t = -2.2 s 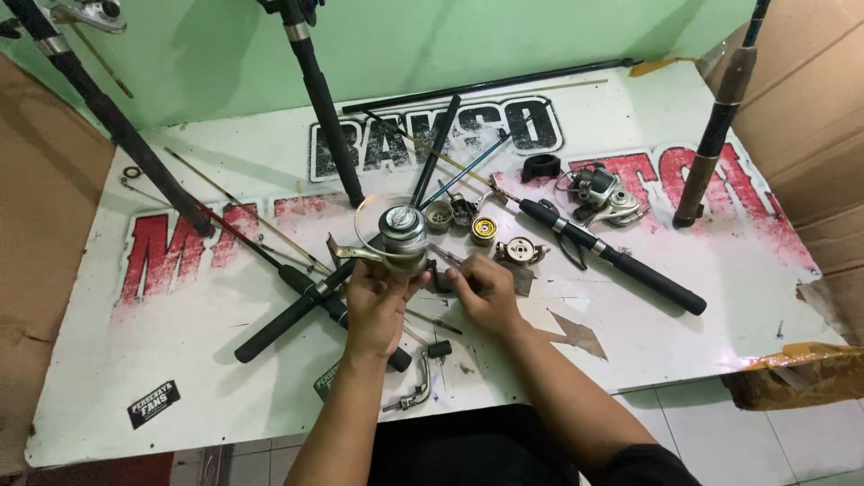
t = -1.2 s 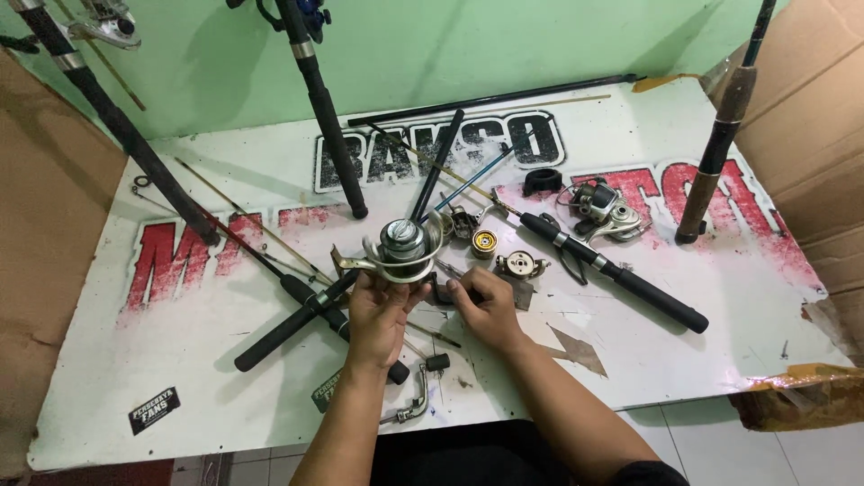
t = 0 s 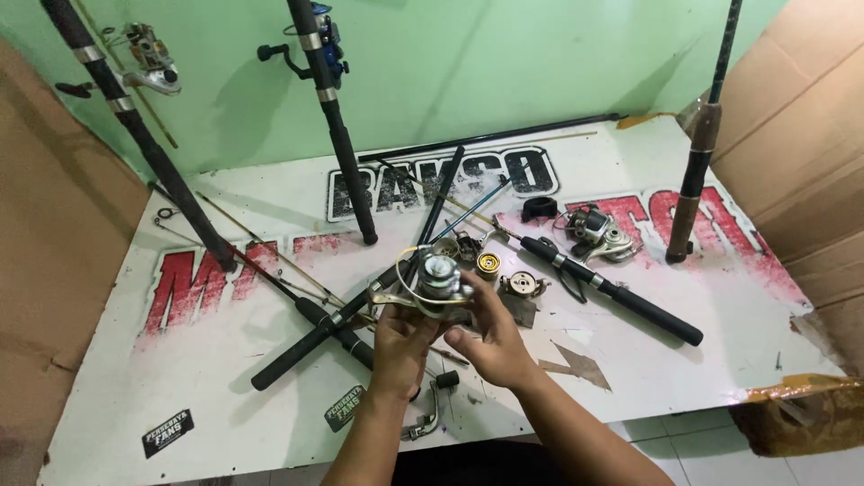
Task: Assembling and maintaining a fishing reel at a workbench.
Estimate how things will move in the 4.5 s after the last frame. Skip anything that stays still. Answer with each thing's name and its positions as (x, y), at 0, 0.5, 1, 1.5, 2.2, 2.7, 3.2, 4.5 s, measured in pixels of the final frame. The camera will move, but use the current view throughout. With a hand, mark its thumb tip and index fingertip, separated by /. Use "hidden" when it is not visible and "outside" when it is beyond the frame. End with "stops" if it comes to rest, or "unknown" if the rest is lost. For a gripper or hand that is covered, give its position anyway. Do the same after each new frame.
silver spinning fishing reel: (435, 286) (438, 295) (431, 288) (413, 279) stops
left hand: (432, 316)/(420, 302) (427, 323)/(427, 296) (432, 310)/(430, 283) (414, 306)/(408, 286) (411, 308)/(404, 291) (406, 306)/(404, 289) (407, 307)/(402, 289) (408, 312)/(399, 284)
right hand: (442, 332)/(454, 271) (462, 320)/(462, 283) (453, 317)/(453, 284) (454, 293)/(463, 305) (454, 293)/(465, 313) (456, 293)/(463, 312) (457, 294)/(464, 313) (466, 292)/(472, 309)

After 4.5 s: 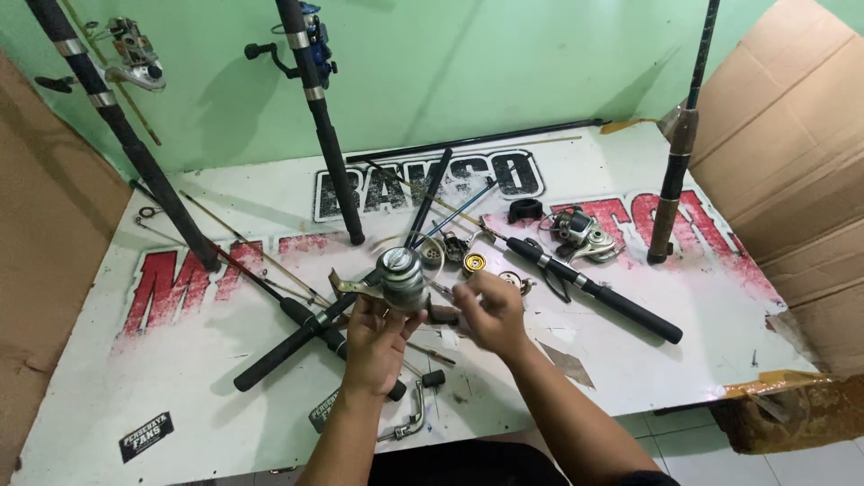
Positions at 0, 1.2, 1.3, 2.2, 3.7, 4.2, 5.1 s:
right hand: (455, 291)/(461, 308) (450, 294)/(463, 313) (451, 293)/(464, 313) (453, 290)/(466, 311) (429, 301)/(445, 253) (429, 331)/(432, 343) (428, 294)/(444, 256)

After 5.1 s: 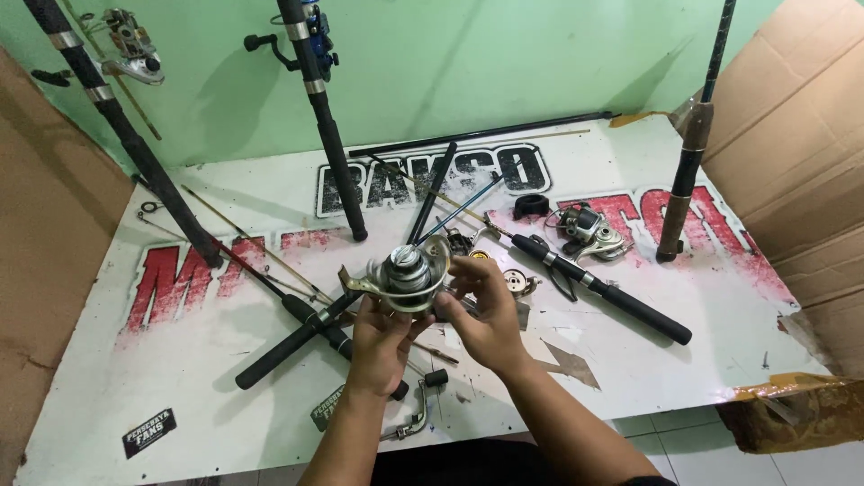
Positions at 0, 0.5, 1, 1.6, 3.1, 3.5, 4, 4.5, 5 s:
right hand: (431, 295)/(449, 256) (440, 294)/(440, 269) (436, 318)/(439, 328) (415, 359)/(423, 364) (430, 300)/(440, 272) (439, 303)/(443, 294) (427, 321)/(432, 300) (428, 302)/(441, 273) (428, 311)/(451, 275)

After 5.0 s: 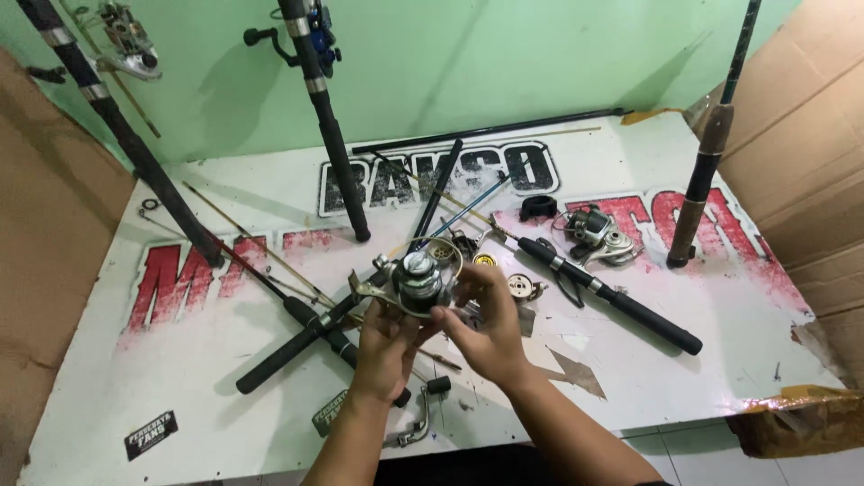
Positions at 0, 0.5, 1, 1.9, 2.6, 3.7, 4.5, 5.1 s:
silver spinning fishing reel: (416, 285) (402, 277) (422, 283) (437, 273) (435, 263) (421, 257) stops
left hand: (416, 314)/(409, 291) (405, 310)/(396, 280) (422, 312)/(410, 289) (430, 305)/(421, 272) (431, 301)/(422, 272) (416, 292)/(411, 262) (412, 287)/(410, 269) (416, 289)/(406, 268)
right hand: (432, 307)/(456, 270) (429, 341)/(432, 342) (424, 319)/(443, 266) (456, 284)/(464, 249) (446, 286)/(453, 255) (449, 302)/(451, 308) (439, 282)/(457, 238) (444, 274)/(447, 254)

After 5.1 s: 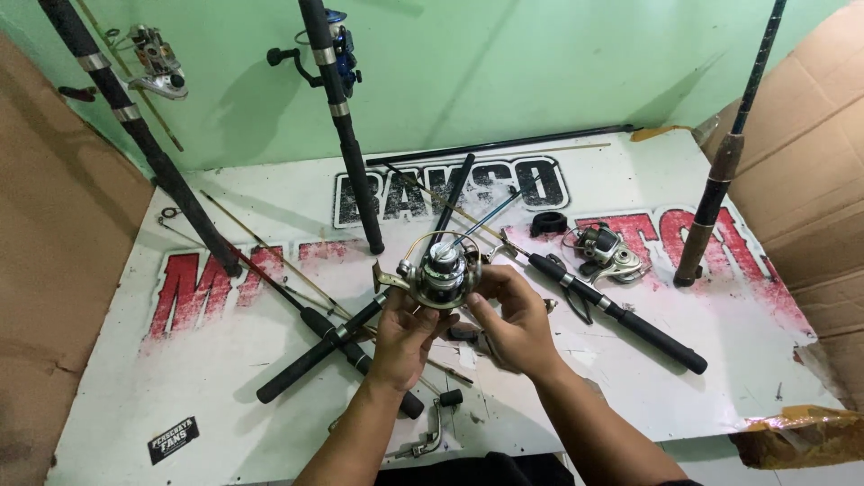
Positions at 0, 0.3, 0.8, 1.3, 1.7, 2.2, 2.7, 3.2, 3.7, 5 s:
right hand: (463, 296)/(466, 277) (461, 302)/(466, 298) (468, 292)/(466, 272) (457, 293)/(465, 263) (455, 305)/(476, 273) (451, 318)/(455, 317) (445, 320)/(448, 303) (464, 295)/(473, 260) (459, 299)/(476, 276) (464, 288)/(470, 265)

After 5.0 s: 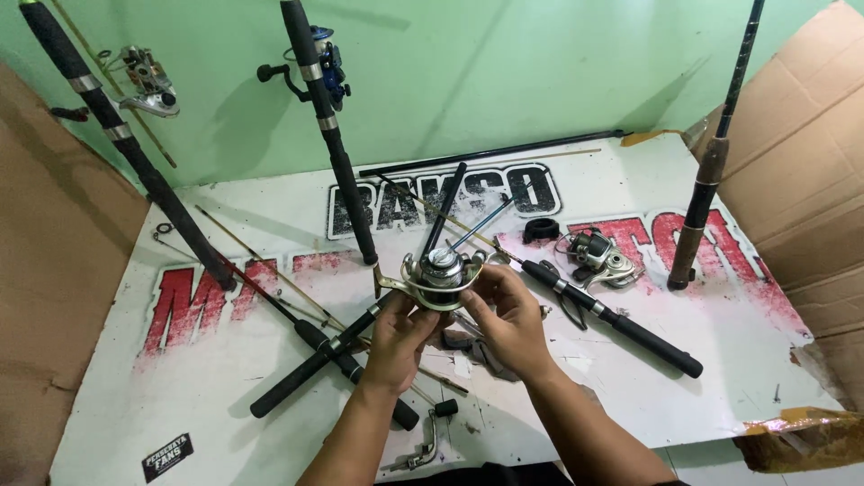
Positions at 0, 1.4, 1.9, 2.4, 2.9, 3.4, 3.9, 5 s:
left hand: (433, 312)/(428, 288) (433, 315)/(424, 287) (425, 309)/(419, 286) (436, 314)/(428, 288) (438, 319)/(426, 280) (426, 311)/(418, 279) (434, 314)/(424, 270) (432, 312)/(418, 277)
right hand: (457, 295)/(463, 272) (449, 312)/(461, 283) (466, 327)/(461, 314) (448, 315)/(462, 259) (438, 329)/(459, 257) (460, 333)/(464, 343) (456, 315)/(460, 267) (446, 309)/(468, 263)

